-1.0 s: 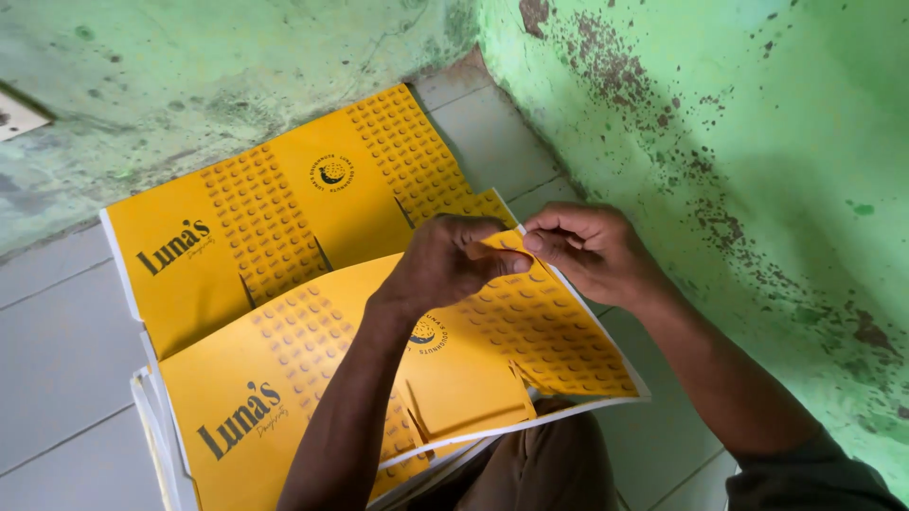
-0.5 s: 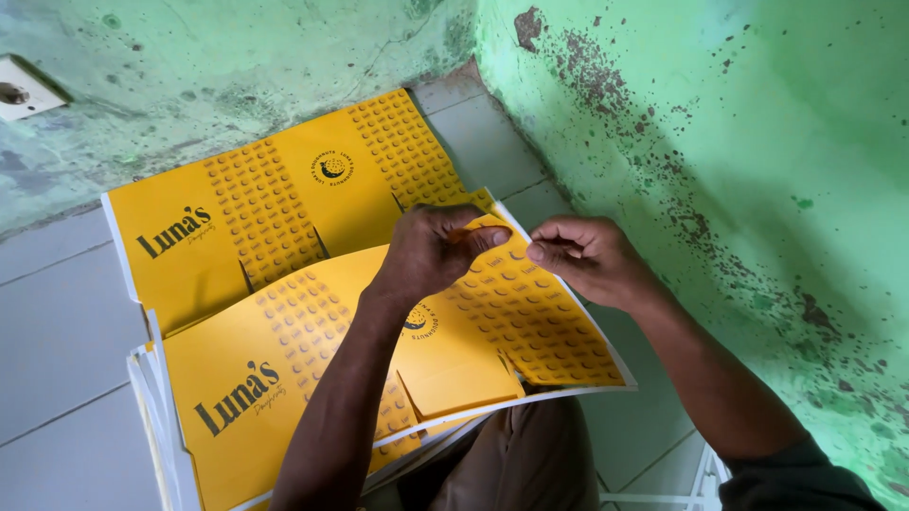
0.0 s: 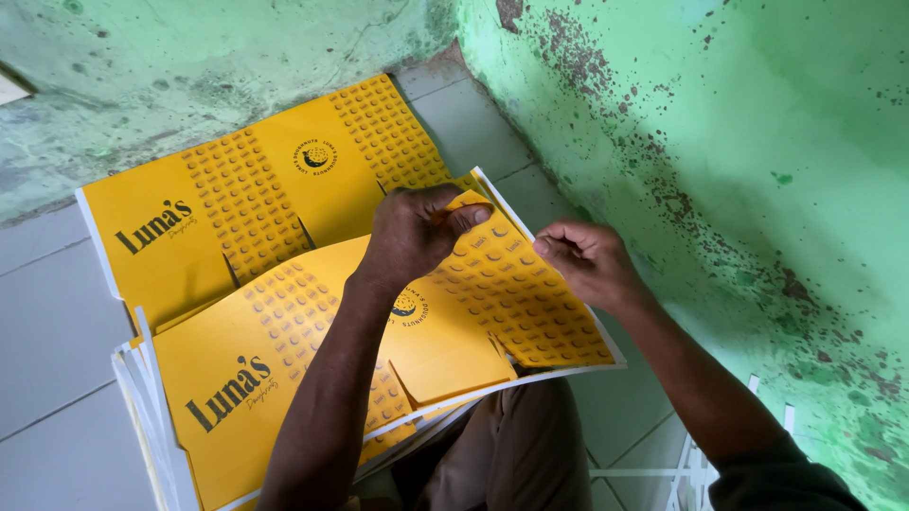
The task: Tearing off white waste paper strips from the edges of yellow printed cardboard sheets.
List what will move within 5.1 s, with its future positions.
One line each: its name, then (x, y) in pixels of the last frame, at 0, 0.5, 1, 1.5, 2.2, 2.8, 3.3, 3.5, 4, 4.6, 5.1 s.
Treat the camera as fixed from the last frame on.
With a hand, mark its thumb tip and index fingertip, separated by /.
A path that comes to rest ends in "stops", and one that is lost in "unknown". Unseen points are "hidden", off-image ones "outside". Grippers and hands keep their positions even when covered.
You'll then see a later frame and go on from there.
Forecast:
yellow printed Luna's cardboard sheet: (391, 338) (390, 332) (377, 326) (366, 323) (365, 316) (357, 314) (360, 314) (360, 313) (369, 313) stops
long white waste paper strip: (605, 338) (608, 335) (616, 347) (608, 343) (580, 364) (579, 331) (582, 329) (582, 336) (568, 353) (403, 443) (434, 423)
left hand: (481, 207)/(465, 220) (480, 208)/(465, 220) (474, 213)/(459, 203) (458, 213)/(454, 189) (464, 191)/(458, 178) (453, 181)/(446, 167) (449, 181)/(443, 164) (452, 174)/(444, 159) (466, 300)/(440, 253) (379, 460)/(380, 455) (417, 441)/(416, 426)
right hand: (538, 246)/(538, 256) (552, 229)/(547, 241) (568, 273)/(568, 288) (577, 249)/(572, 255) (580, 275)/(580, 284) (588, 284)/(583, 286) (599, 282)/(593, 286) (598, 297)/(596, 299) (633, 295)/(634, 293) (438, 429)/(411, 411) (472, 409)/(449, 388)

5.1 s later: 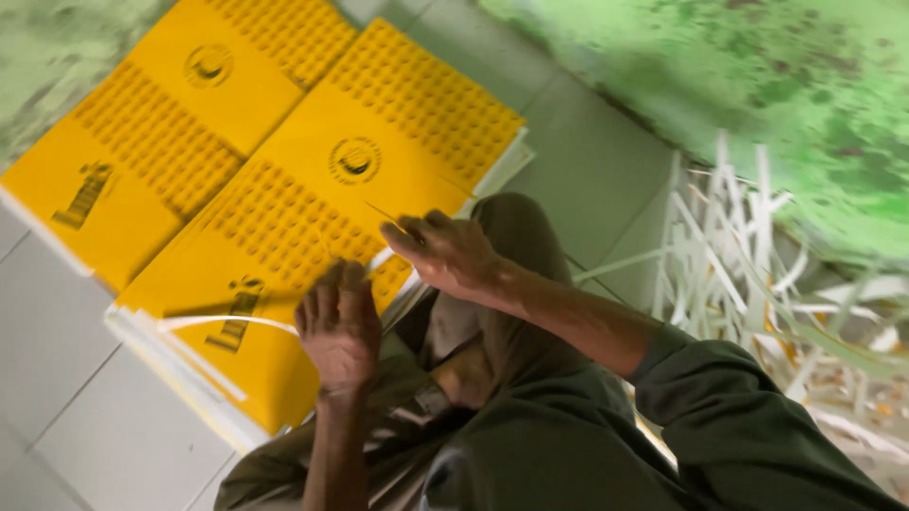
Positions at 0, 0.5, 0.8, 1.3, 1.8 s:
long white waste paper strip: (378, 260) (833, 189) outside hidden hidden
left hand: (366, 279)/(358, 265) (786, 226)/(805, 171) (867, 336)/(903, 282) (491, 262)/(481, 244) (265, 391)/(239, 398)
right hand: (415, 238)/(380, 223) (904, 192)/outside outside (825, 302)/(869, 275) (500, 132)/(511, 122)

